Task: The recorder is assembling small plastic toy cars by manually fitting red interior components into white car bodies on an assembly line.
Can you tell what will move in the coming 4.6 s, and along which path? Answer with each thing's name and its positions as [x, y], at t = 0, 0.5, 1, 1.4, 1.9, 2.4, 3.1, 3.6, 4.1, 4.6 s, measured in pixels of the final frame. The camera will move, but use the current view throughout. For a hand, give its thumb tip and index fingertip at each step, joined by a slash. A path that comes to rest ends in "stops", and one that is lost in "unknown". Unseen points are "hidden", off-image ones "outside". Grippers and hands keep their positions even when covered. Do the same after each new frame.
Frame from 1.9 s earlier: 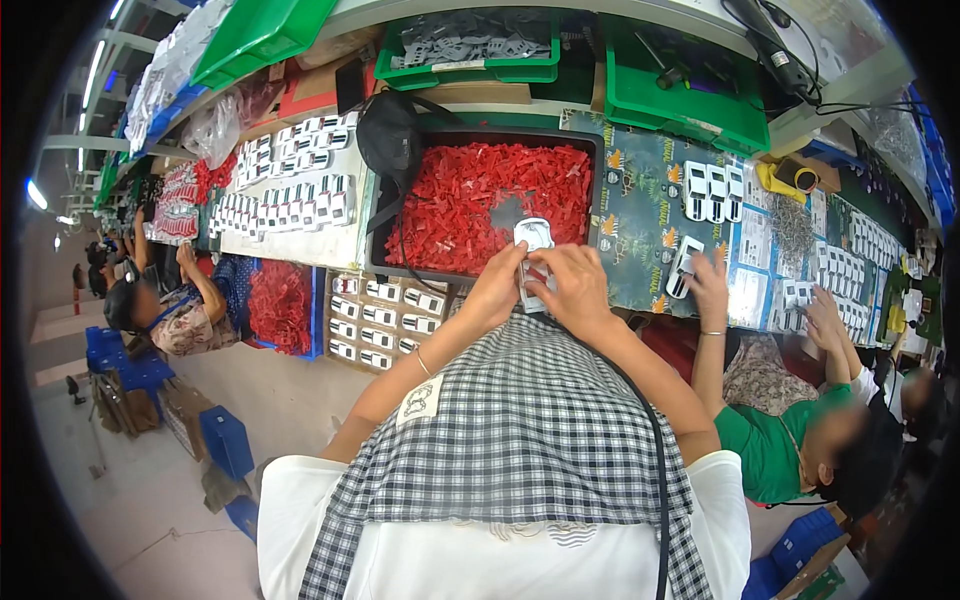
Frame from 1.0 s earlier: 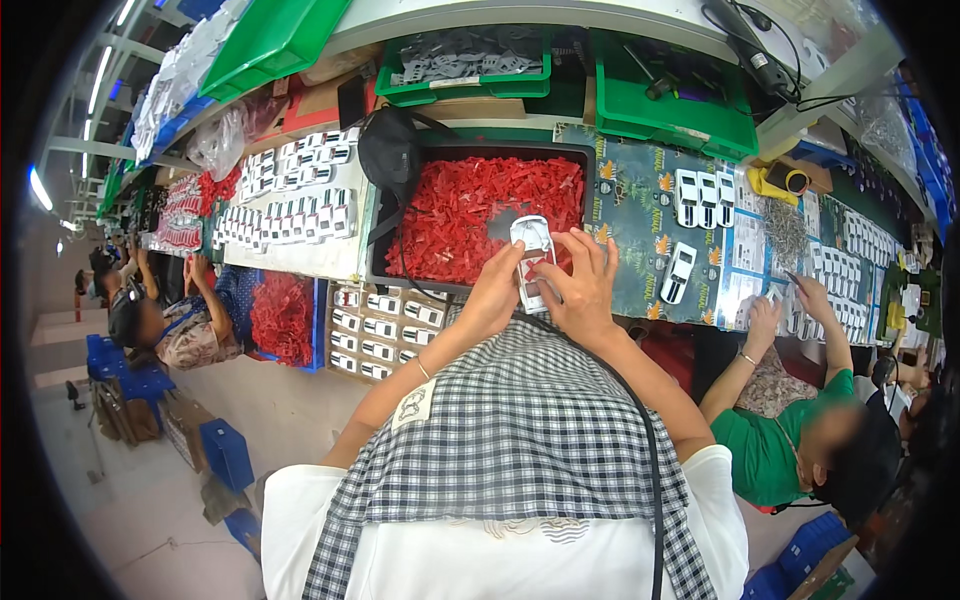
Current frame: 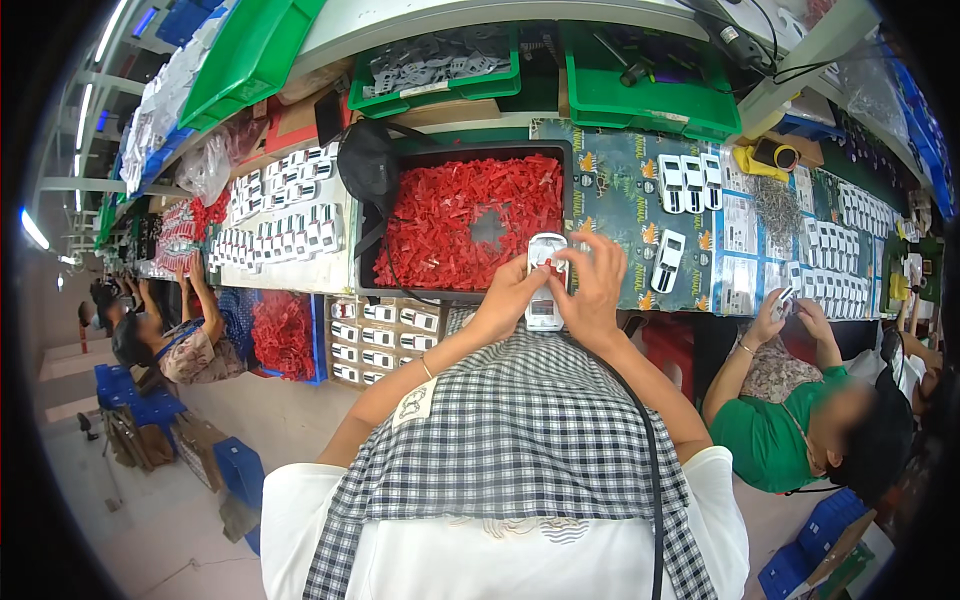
white toy car body: [546, 282] [548, 296] [544, 301] [537, 303] [533, 302] [536, 304] [510, 298] [396, 289] [358, 231] [341, 224]
red plastic interior piece: [550, 267] [553, 287] [548, 291] [540, 291] [539, 291] [538, 292] [509, 285] [388, 283] hidden hidden
left hand: [540, 263]/[554, 262] [554, 282]/[564, 276] [548, 288]/[556, 284] [538, 292]/[545, 288] [532, 292]/[539, 290] [537, 290]/[544, 285] [507, 284]/[523, 280] [367, 286]/[383, 268] [372, 225]/[351, 218] [372, 227]/[355, 210]
right hand: [553, 275]/[561, 252] [560, 283]/[554, 254] [552, 289]/[547, 264] [541, 291]/[540, 267] [540, 291]/[544, 252] [541, 292]/[541, 263] [683, 99]/[685, 78] [542, 197]/[544, 166] [531, 252]/[523, 232] [529, 238]/[523, 222]

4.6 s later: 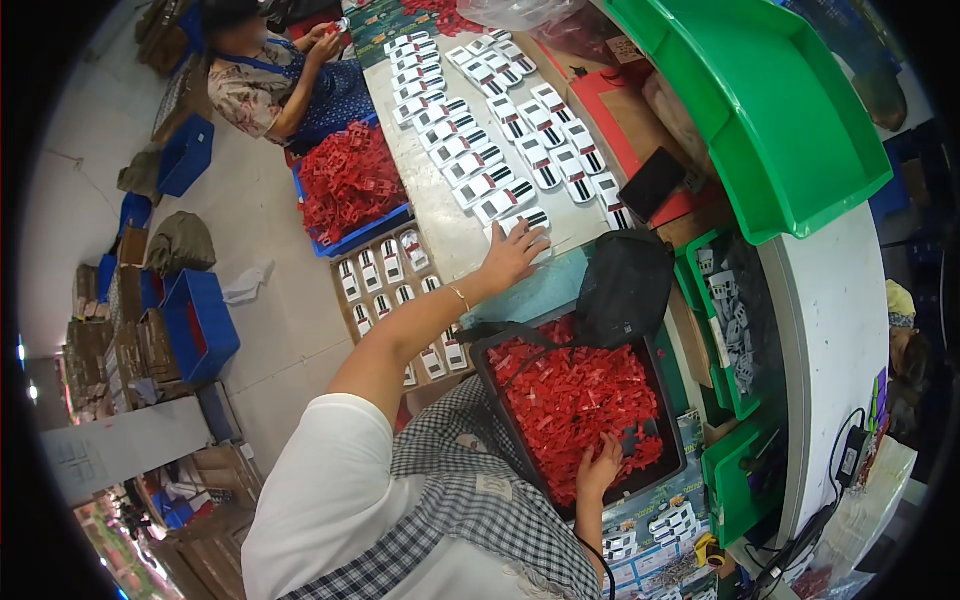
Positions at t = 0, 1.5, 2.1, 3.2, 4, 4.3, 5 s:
white toy car body: [618, 552] [618, 552] [602, 516] [577, 536] [586, 558] [581, 558] [571, 561]
white toy car body: hidden [614, 539] [607, 530] [612, 511] stops
red plastic interior piece: hidden [616, 541] [613, 539] [585, 520] [593, 543] [587, 542] [577, 540]
left hand: [531, 268]/[544, 241] [587, 525]/[608, 539] [585, 517]/[601, 523] [593, 494]/[598, 505] [599, 524]/[606, 527] [593, 522]/[600, 528] [579, 535]/[586, 531]
right hand: [591, 449]/[603, 435] [613, 538]/[615, 537] [613, 540]/[615, 538] [575, 526]/[586, 527] [586, 546]/[594, 550] [577, 548]/[583, 546] [573, 543]/[613, 555]

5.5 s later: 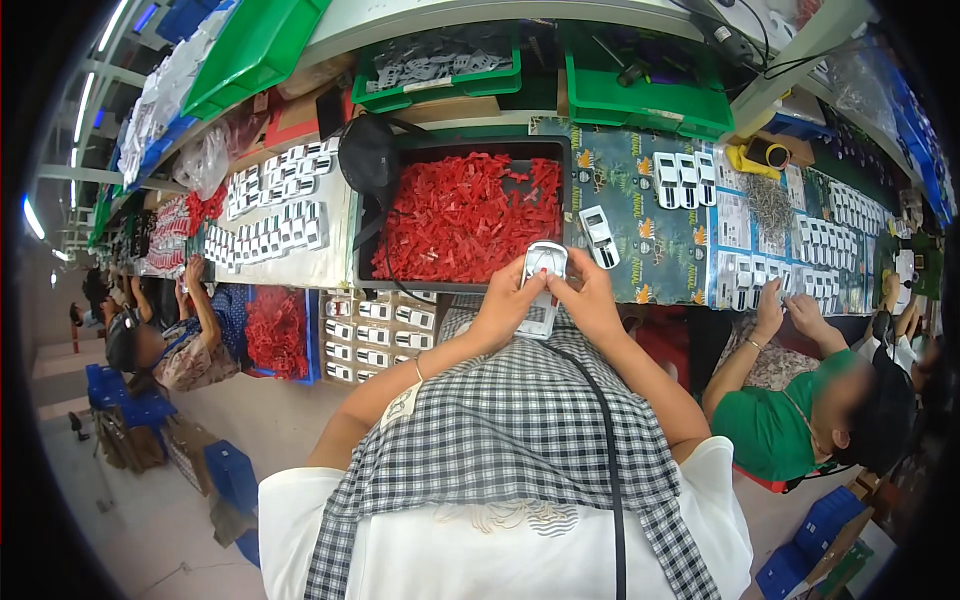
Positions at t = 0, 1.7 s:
left hand: [546, 272]/[554, 267] [355, 229]/[337, 214]
right hand: [550, 274]/[552, 250] [616, 284]/[640, 257]

